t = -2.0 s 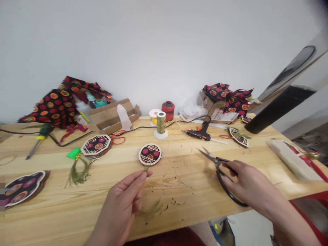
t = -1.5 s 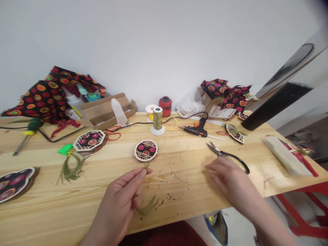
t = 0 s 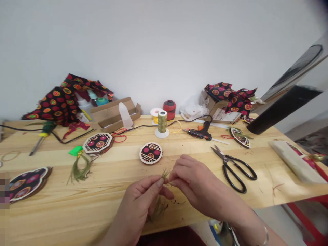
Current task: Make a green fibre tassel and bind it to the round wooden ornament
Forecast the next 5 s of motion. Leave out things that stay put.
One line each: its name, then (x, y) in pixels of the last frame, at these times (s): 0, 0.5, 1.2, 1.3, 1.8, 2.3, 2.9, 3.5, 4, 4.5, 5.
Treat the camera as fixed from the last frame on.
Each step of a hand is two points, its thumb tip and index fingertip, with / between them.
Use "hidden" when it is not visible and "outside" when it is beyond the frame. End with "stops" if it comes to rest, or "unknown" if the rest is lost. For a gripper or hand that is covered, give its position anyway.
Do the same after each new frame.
green fibre bundle: (160, 193) (163, 192) (159, 187) (159, 186) (160, 184) (158, 186) (159, 187) (159, 188) (160, 190) (160, 193) (160, 194)
left hand: (164, 179)/(170, 188) (165, 181)/(171, 186) (159, 175)/(164, 177) (159, 173)/(165, 176) (164, 173)/(168, 179) (161, 175)/(163, 185) (160, 174)/(164, 182) (160, 174)/(165, 179) (161, 176)/(162, 190) (164, 179)/(169, 184) (165, 181)/(171, 187)
right hand: (176, 179)/(174, 187) (177, 173)/(175, 182) (170, 170)/(166, 170) (164, 172)/(161, 172) (164, 169)/(167, 173) (168, 169)/(167, 176) (171, 168)/(170, 176) (175, 163)/(169, 167) (163, 176)/(163, 177) (163, 180)/(160, 176) (163, 176)/(163, 182)

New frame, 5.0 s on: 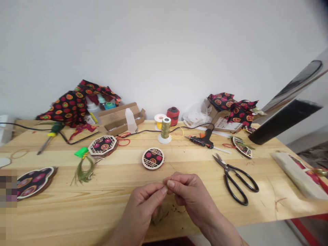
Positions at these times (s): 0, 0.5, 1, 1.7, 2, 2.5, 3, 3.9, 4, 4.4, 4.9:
green fibre bundle: (163, 200) (167, 198) (170, 197) (172, 195) (160, 190) (153, 180) (155, 184) (158, 180) (166, 181) (164, 190) (162, 191)
left hand: (167, 187)/(173, 194) (168, 187)/(173, 199) (169, 187)/(174, 190) (169, 190)/(176, 192) (159, 180)/(162, 177) (152, 176)/(154, 165) (153, 175)/(156, 178) (134, 165)/(137, 159) (126, 161)/(127, 152) (167, 205)/(170, 172) (162, 199)/(175, 184)
right hand: (167, 182)/(166, 188) (169, 180)/(173, 190) (172, 177)/(176, 187) (170, 180)/(171, 190) (169, 174)/(163, 161) (153, 187)/(145, 184) (160, 186)/(153, 198) (178, 178)/(175, 188) (178, 179)/(175, 189) (171, 191)/(171, 208) (172, 191)/(166, 205)

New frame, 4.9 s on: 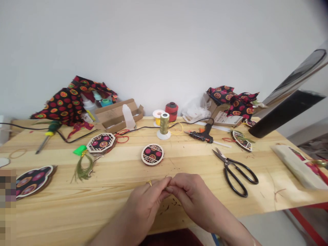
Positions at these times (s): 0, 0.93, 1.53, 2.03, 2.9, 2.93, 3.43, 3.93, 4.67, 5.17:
black-handled scissors: (233, 169) (233, 169) (230, 172) (229, 174) (188, 208) (188, 208) (187, 204) stops
green fibre bundle: (161, 186) (157, 187) (154, 187) (153, 188) (156, 192) (156, 192) (157, 193) (157, 194) (157, 194) (147, 188)
left hand: (161, 194)/(174, 179) (163, 180)/(165, 182) (156, 171)/(158, 174) (153, 170)/(156, 172) (158, 178)/(160, 180) (158, 179)/(160, 181) (162, 181)/(165, 182) (162, 182)/(165, 184) (160, 181)/(163, 184) (151, 171)/(151, 171)
right hand: (171, 186)/(165, 199) (193, 158)/(192, 164) unknown

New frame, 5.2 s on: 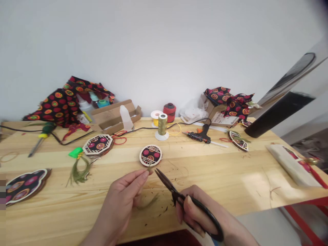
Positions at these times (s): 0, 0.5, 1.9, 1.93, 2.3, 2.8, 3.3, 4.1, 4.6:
black-handled scissors: (184, 204) (163, 234) (213, 164) stops
green fibre bundle: (145, 190) (141, 189) (142, 190) (142, 190) (142, 190) (146, 170) (146, 170) (154, 168) (147, 173)
left hand: (149, 173)/(150, 173) (144, 166)/(144, 166) (145, 169)/(148, 168) (145, 169)/(148, 168) (146, 170)/(149, 169) (156, 144)/(158, 149) (154, 148)/(155, 152) (156, 151)/(156, 156) (152, 148)/(153, 152)
right hand: (185, 196)/(181, 216) outside (189, 189)/(188, 194) (189, 189)/(187, 194) (193, 185)/(187, 191) (174, 172)/(172, 178) (171, 189)/(175, 196) (160, 150)/(162, 155) (167, 153)/(164, 156)

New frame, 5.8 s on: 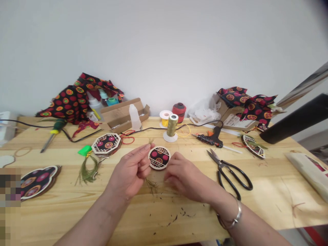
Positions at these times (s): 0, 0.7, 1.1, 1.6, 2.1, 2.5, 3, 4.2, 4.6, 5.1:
green fibre bundle: (149, 172) (165, 170) (169, 171) (169, 171) (168, 173) (168, 174) (168, 174) (169, 177) (171, 177) (172, 178)
left hand: (152, 146)/(154, 147) (169, 153)/(169, 156) (170, 153)/(171, 158) (173, 155)/(172, 154) (173, 158)/(172, 154) (174, 158)/(173, 155) (171, 156)/(171, 158) (173, 159)/(174, 162) (173, 160)/(174, 164) (173, 160)/(174, 168)
right hand: (168, 178)/(167, 185) (176, 154)/(175, 161) (175, 154)/(174, 161) (174, 155)/(172, 162) (173, 156)/(173, 162) (172, 155)/(173, 160) (170, 156)/(174, 161) (174, 158)/(173, 159) (175, 156)/(178, 163) (176, 155)/(178, 163)

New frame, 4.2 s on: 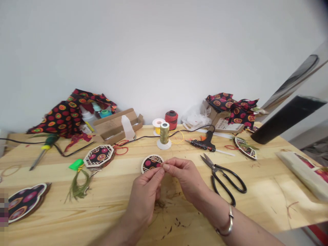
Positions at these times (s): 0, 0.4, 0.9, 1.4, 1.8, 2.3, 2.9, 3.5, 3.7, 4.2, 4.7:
left hand: (165, 168)/(167, 170) (165, 169)/(167, 172) (165, 169)/(166, 176) (167, 170)/(169, 176) (166, 170)/(168, 176) (164, 169)/(167, 172) (164, 169)/(167, 172) (164, 169)/(167, 172) (164, 168)/(167, 171) (164, 169)/(167, 172) (166, 170)/(169, 176)
right hand: (164, 166)/(164, 168) (165, 164)/(169, 171) (166, 163)/(169, 171) (166, 164)/(171, 171) (170, 157)/(167, 163) (165, 165)/(164, 170) (165, 166)/(165, 171) (164, 167)/(163, 170) (164, 167)/(164, 170) (165, 166)/(165, 172) (165, 170)/(166, 173)

